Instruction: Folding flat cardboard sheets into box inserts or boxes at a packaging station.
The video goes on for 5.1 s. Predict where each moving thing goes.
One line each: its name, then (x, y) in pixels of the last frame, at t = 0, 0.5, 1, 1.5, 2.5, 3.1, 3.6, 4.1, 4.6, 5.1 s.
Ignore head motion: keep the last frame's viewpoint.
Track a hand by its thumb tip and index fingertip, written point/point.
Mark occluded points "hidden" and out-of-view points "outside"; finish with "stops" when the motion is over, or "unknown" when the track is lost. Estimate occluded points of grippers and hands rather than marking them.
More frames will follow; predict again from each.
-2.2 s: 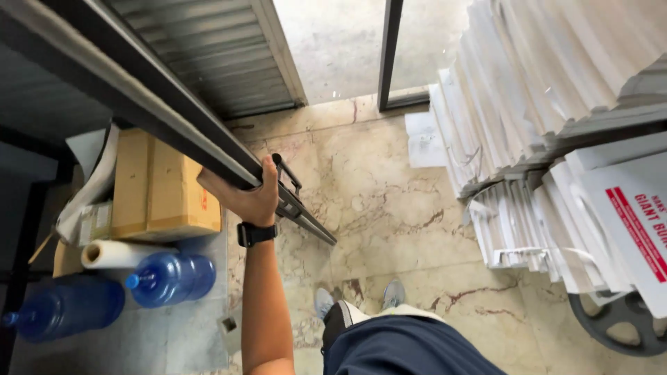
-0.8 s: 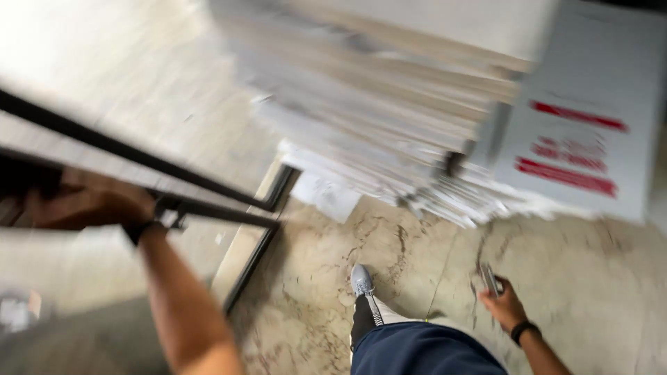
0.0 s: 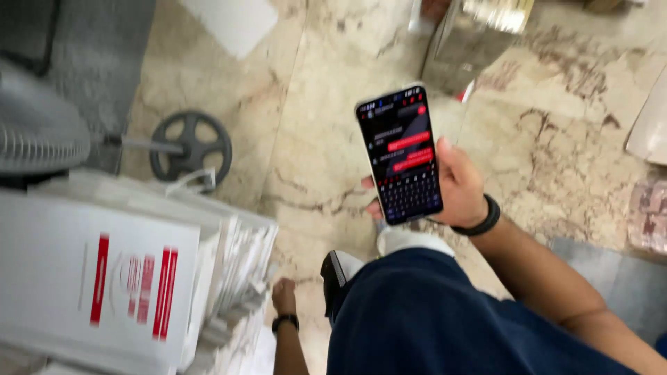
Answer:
black smartphone: (399, 154) outside outside outside outside outside outside outside outside outside
left hand: (294, 276)/(288, 275) (312, 186)/(313, 186) outside outside outside outside outside outside outside outside
right hand: (446, 132)/(376, 151) outside outside outside outside outside outside outside outside outside

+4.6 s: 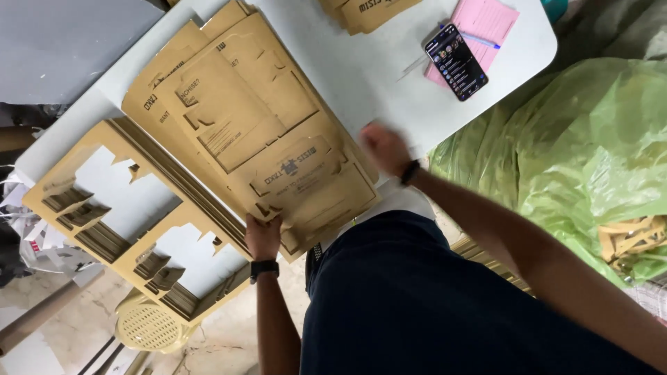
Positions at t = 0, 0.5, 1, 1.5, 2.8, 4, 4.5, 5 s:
cut-out cardboard frame: (271, 143) (271, 140) (253, 151) (260, 139) (263, 130) (269, 138) (265, 149) (271, 142)
printed cardboard box blank: (307, 187) (304, 175) (291, 178) (301, 182) stops
left hand: (281, 218)/(264, 221) (261, 207)/(251, 210) (262, 213)/(260, 220) (290, 203)/(265, 189) (330, 158)/(317, 139) (313, 178)/(305, 149) (311, 231)/(323, 236) (311, 226)/(316, 232)
right hand: (362, 137)/(363, 137) (269, 212)/(284, 212) (272, 218)/(283, 221) (337, 137)/(348, 126) (317, 141)/(326, 153) (353, 188)/(362, 182) (352, 191)/(358, 185) (327, 208)/(316, 199)

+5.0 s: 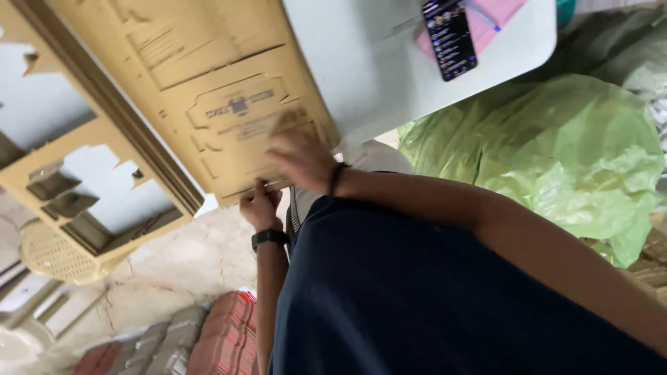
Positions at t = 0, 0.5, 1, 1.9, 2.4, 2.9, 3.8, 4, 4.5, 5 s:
cut-out cardboard frame: (224, 71) (222, 68) (220, 65) (228, 73) (203, 79) (200, 77) (141, 41) outside outside outside
printed cardboard box blank: (250, 130) (250, 130) (250, 130) (250, 130) (242, 130) (244, 135) (226, 140) stops
left hand: (256, 179)/(261, 187) (257, 179)/(260, 189) (259, 184)/(262, 193) (250, 184)/(243, 190) (236, 188)/(236, 195) (228, 194)/(250, 201) (128, 93)/(77, 44) outside outside outside
right hand: (274, 162)/(263, 149) (257, 154)/(254, 156) (254, 149)/(248, 151) (276, 172)/(241, 141) (265, 104)/(254, 53) (265, 72)/(267, 40) (228, 45)/outside (111, 14)/outside (38, 213)/outside outside

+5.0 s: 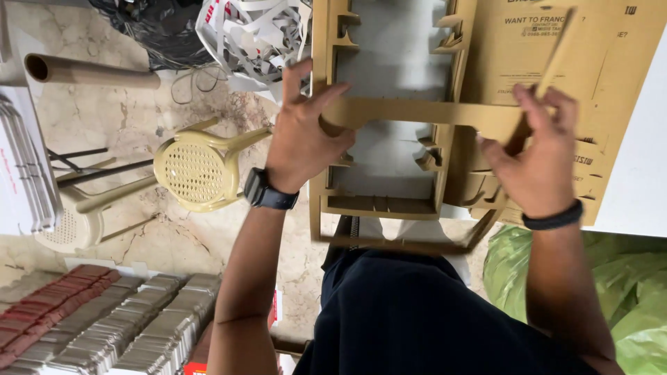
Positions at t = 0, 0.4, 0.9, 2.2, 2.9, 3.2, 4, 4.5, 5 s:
cut-out cardboard frame: (417, 112) (390, 112) stops
printed cardboard box blank: (547, 177) (547, 177) (547, 177) outside outside outside stops
stack of printed cardboard sheets: (547, 73) (547, 73) (547, 73) (547, 73) (522, 103) (527, 100) (552, 112) stops
left hand: (348, 129)/(351, 86) (346, 128)/(345, 101) (372, 143)/(358, 94) outside (507, 178)/(464, 169) (518, 176)/(461, 160) (521, 198)/(483, 171) (529, 193)/(480, 174) (537, 217)/(518, 212)
right hand: (483, 141)/(514, 90) (424, 130)/(442, 103) (528, 165)/(555, 148) outside outside outside (591, 206)/(621, 187) (614, 183)/(651, 164) (606, 7)/outside

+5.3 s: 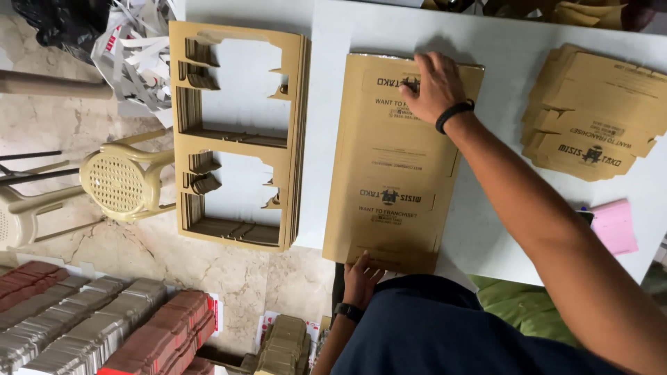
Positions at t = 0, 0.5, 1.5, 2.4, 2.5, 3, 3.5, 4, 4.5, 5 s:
stack of printed cardboard sheets: (401, 161) (395, 177) (395, 182) (482, 180) (487, 192) (429, 236) (473, 201) (415, 167) (392, 165) (393, 158)
left hand: (366, 253)/(361, 248) (368, 268)/(363, 273) (362, 270)/(357, 280) (345, 224)/(310, 199) (332, 213)/(295, 183) (341, 205)/(313, 151) (370, 161)/(321, 108) (423, 99)/(444, 16) (330, 229)/(313, 216) (331, 238)/(316, 223)
right hand: (403, 85)/(417, 58) (390, 112)/(405, 80) (394, 101)/(424, 104) (606, 174)/(619, 154) (610, 228)/(641, 205) (490, 289)/(519, 264) (541, 255)/(555, 254) (426, 267)/(446, 241) (402, 242)/(390, 235) (423, 257)/(440, 253)

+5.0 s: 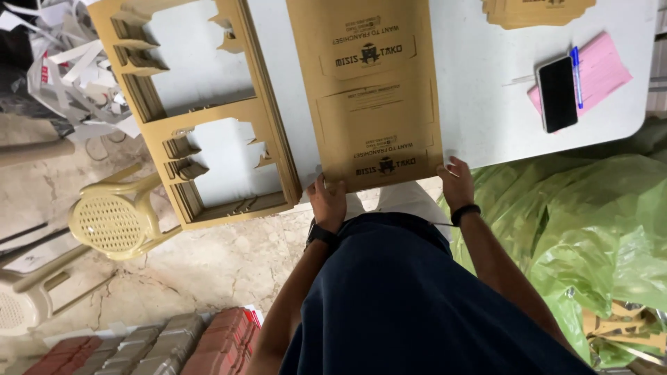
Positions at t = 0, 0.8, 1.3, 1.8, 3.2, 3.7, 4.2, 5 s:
left hand: (342, 182)/(322, 175) (340, 184)/(318, 181) (341, 184)/(325, 187) (343, 190)/(324, 183) (352, 168)/(323, 166) (335, 162)/(317, 160) (341, 164)/(324, 152) (332, 142)/(325, 143)
right hand: (437, 167)/(452, 158) (541, 115)/(583, 97) (539, 113)/(575, 87) (510, 121)/(531, 104) (427, 152)/(434, 143) (423, 148)/(430, 147) (428, 141)/(437, 141) (440, 127)/(435, 103)

